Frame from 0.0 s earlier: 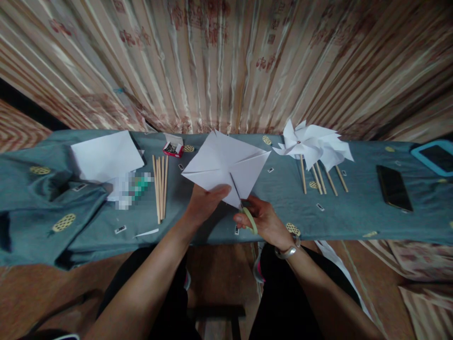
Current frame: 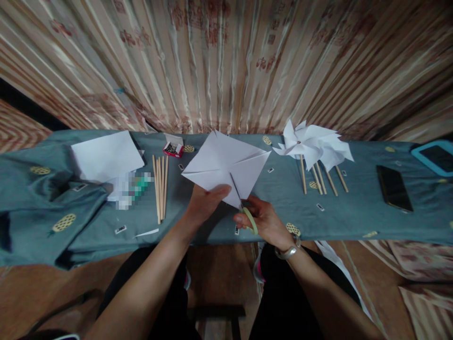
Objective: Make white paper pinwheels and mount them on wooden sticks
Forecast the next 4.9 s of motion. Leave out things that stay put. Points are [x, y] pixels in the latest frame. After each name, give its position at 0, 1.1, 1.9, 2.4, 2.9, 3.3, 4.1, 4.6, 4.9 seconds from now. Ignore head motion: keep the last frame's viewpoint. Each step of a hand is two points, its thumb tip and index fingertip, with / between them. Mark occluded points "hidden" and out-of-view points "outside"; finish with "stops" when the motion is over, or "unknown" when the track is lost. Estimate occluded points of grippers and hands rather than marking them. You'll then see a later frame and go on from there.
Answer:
white square paper with diagonal slits: [225, 166] [216, 163] [234, 190] [236, 193] [233, 191] stops
green-handled scissors: [243, 207] [253, 213] [287, 187] [279, 183] [279, 183] [285, 185] stops
left hand: [232, 187]/[227, 177] [222, 181]/[212, 166] [234, 203]/[230, 196] [225, 200]/[220, 187] [240, 219]/[243, 203] stops
right hand: [230, 220]/[233, 204] [245, 226]/[247, 214] [281, 193]/[289, 186] [277, 188]/[286, 180] [280, 191]/[285, 186] [285, 191]/[292, 189] [284, 189]/[291, 185] [288, 192]/[289, 193] [258, 188]/[260, 183]

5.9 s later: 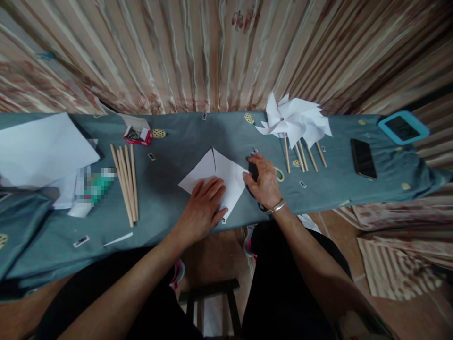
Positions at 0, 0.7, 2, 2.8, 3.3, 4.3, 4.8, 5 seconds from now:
green and white glue stick: [94, 193] [94, 193] [94, 193] [94, 193] [94, 193] [100, 192] [88, 186] [149, 182]
left hand: [228, 209]/[227, 190] [226, 209]/[227, 189] [225, 209]/[226, 190] [193, 192]/[202, 182] [200, 199]/[201, 186] [114, 191]/[107, 173] [79, 198]/[75, 190] [140, 202]/[142, 189]
right hand: [245, 173]/[246, 160] [219, 172]/[211, 171] [215, 155]/[208, 152] [225, 190]/[213, 180] [224, 191]/[213, 181] [222, 184]/[212, 169] [218, 186]/[209, 173] [206, 201]/[202, 186]

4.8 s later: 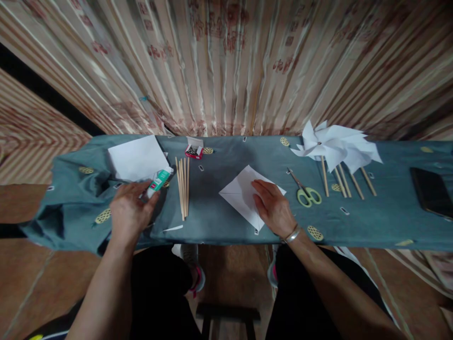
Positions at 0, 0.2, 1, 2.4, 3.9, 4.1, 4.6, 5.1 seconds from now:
green and white glue stick: [159, 183] [202, 185] [281, 185] [263, 182] [262, 184] [264, 184] [265, 181] [266, 181]
left hand: [159, 190]/[156, 184] [201, 197]/[200, 189] [238, 200]/[242, 195] [251, 212]/[257, 205] stops
right hand: [255, 196]/[248, 184] [246, 207]/[242, 194] [284, 176]/[274, 185] [250, 187]/[258, 188] [250, 189]/[258, 191] [251, 189]/[259, 191] [251, 186]/[259, 188] [257, 181]/[260, 188]

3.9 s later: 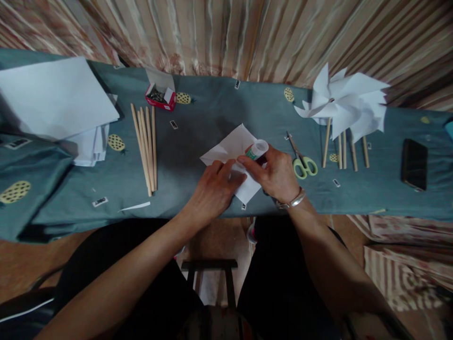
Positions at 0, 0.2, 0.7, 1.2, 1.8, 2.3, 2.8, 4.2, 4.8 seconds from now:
green and white glue stick: [255, 151] [257, 151] [259, 147] [261, 147] [247, 157] [244, 161] [235, 166] [117, 152] [117, 152]
left hand: [235, 184]/[243, 177] [235, 184]/[243, 177] [235, 184]/[243, 177] [234, 183]/[243, 177] [218, 175]/[227, 141] [221, 177]/[232, 144] [229, 176]/[234, 158] [233, 193]/[237, 188] [236, 178]/[238, 180]
right hand: [239, 157]/[247, 161] [240, 157]/[249, 160] [240, 153]/[250, 156] [249, 146]/[251, 156] [261, 151]/[247, 150] [245, 161]/[239, 155] [231, 172]/[231, 165] [263, 190]/[249, 181] [250, 181]/[248, 177]

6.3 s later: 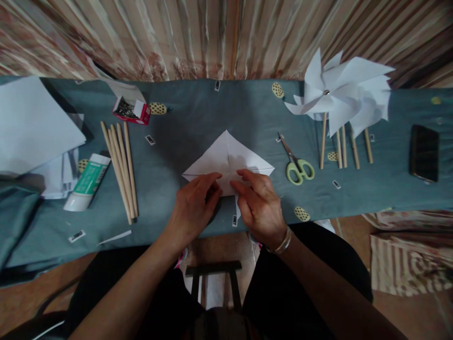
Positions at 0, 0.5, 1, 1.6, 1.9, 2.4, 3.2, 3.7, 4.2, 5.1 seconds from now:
white square paper with diagonal slits: [229, 169] [228, 168] [229, 168] [228, 168] [227, 169] [218, 173] [224, 175] stops
left hand: [217, 189]/[223, 178] [218, 189]/[223, 178] [218, 188]/[224, 178] [221, 192]/[225, 186] [221, 195]/[227, 192] [203, 191]/[209, 184] [223, 211]/[224, 211] [223, 212]/[224, 211] [228, 215]/[233, 205] [226, 215]/[233, 208]
right hand: [242, 194]/[227, 185] [240, 192]/[226, 182] [238, 190]/[225, 179] [234, 188]/[223, 178] [252, 175]/[238, 161] [258, 183]/[252, 172] [253, 198]/[247, 192] [243, 199]/[240, 198] [235, 187]/[232, 190] [235, 188]/[230, 189]

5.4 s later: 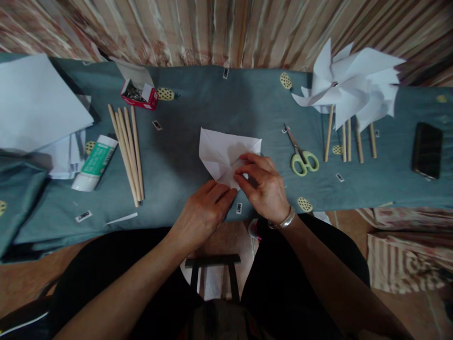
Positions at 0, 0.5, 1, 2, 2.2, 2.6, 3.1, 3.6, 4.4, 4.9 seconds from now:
white square paper with diagonal slits: [229, 166] [229, 166] [228, 166] [230, 166] [230, 166] [224, 162] [224, 165] [226, 174] [224, 177] [224, 178]
left hand: [231, 201]/[236, 194] [230, 202]/[236, 194] [231, 201]/[235, 195] [230, 200]/[235, 195] [230, 201]/[235, 194] [201, 184]/[211, 174] [204, 184]/[215, 169] [229, 210]/[231, 201] [217, 214]/[220, 209] [225, 218]/[232, 207]
right hand: [240, 175]/[233, 175] [239, 175]/[230, 176] [238, 177]/[226, 169] [253, 161]/[241, 145] [253, 145]/[247, 126] [260, 152]/[255, 143] [260, 161]/[249, 144] [265, 183]/[250, 175] [252, 203]/[245, 202] [242, 196]/[238, 198]

